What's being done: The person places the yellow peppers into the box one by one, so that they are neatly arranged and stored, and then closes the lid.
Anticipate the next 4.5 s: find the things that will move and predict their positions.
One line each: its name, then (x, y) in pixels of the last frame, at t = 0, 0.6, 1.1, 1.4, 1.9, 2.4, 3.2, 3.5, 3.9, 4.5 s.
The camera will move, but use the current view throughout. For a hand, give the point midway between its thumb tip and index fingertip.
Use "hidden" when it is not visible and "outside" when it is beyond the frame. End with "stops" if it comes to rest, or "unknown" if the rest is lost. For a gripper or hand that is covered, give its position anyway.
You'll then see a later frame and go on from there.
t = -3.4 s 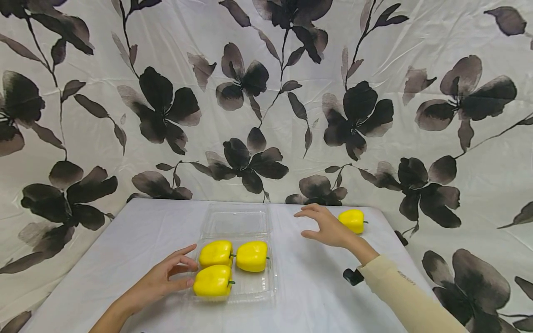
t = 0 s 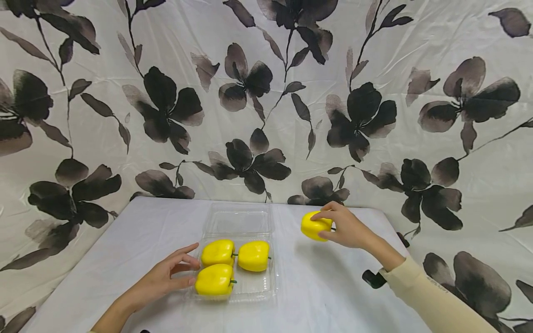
yellow bell pepper: (316, 227) (297, 236) (277, 250) (269, 255) (257, 266) (251, 277) (251, 280) stops
right hand: (307, 226) (287, 236) (270, 249) (262, 254) (252, 265) (245, 274) (242, 278) (242, 278) (240, 280) (244, 278)

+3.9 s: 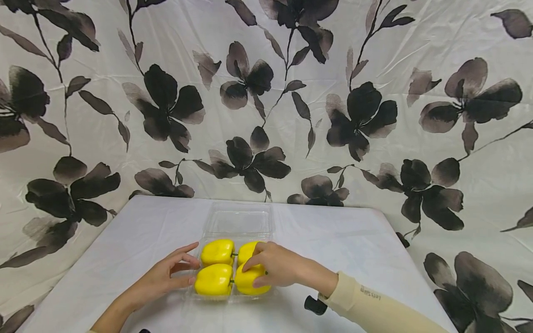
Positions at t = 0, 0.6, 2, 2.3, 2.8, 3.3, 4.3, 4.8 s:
right hand: (241, 278) (245, 276) (248, 278) (248, 279) (249, 281) (249, 278) (255, 286) (259, 272)

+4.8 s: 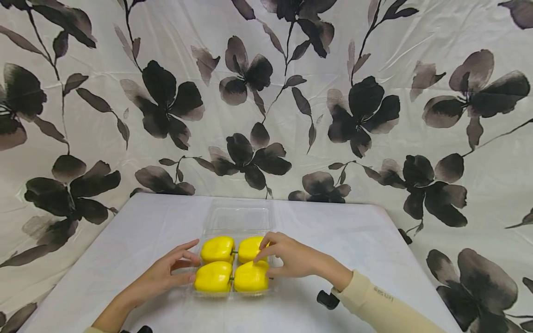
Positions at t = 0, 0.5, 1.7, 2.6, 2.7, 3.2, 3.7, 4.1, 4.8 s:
clear plastic box's hinged lid: (239, 217) (239, 217) (239, 217) (238, 216) (238, 216) (238, 212) (238, 205) stops
right hand: (254, 266) (258, 232) (264, 213) (262, 213) (262, 212) (263, 206) (264, 202) (266, 198) (269, 196)

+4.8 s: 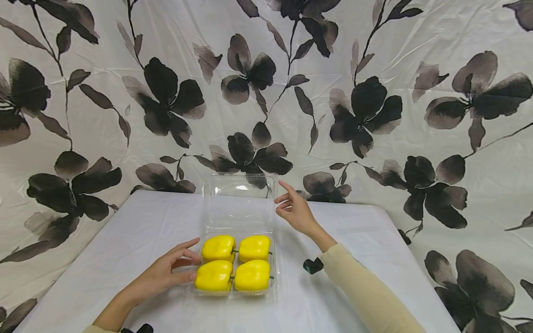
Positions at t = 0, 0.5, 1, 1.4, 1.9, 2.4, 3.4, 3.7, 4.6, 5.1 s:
clear plastic box's hinged lid: (239, 201) (239, 202) (239, 204) (237, 208) (236, 213) (236, 223) (235, 243) (236, 248) (235, 255) (235, 257)
right hand: (270, 195) (270, 198) (271, 204) (273, 213) (273, 225) (274, 236) (276, 260) (276, 265) (272, 269) (270, 268)

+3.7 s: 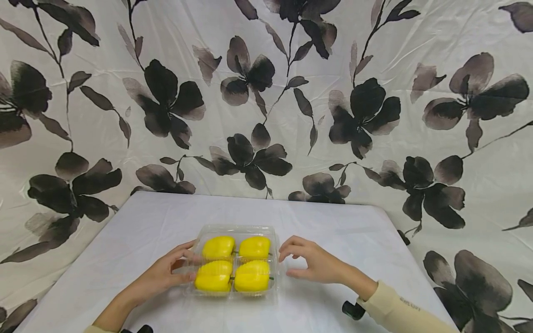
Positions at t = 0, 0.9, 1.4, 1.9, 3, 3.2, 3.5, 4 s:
clear plastic box's hinged lid: (236, 248) (235, 255) (235, 258) (234, 260) (234, 260) (234, 260) (234, 260) hidden
left hand: (193, 266) (191, 263) (185, 256) (186, 258) (187, 267) stops

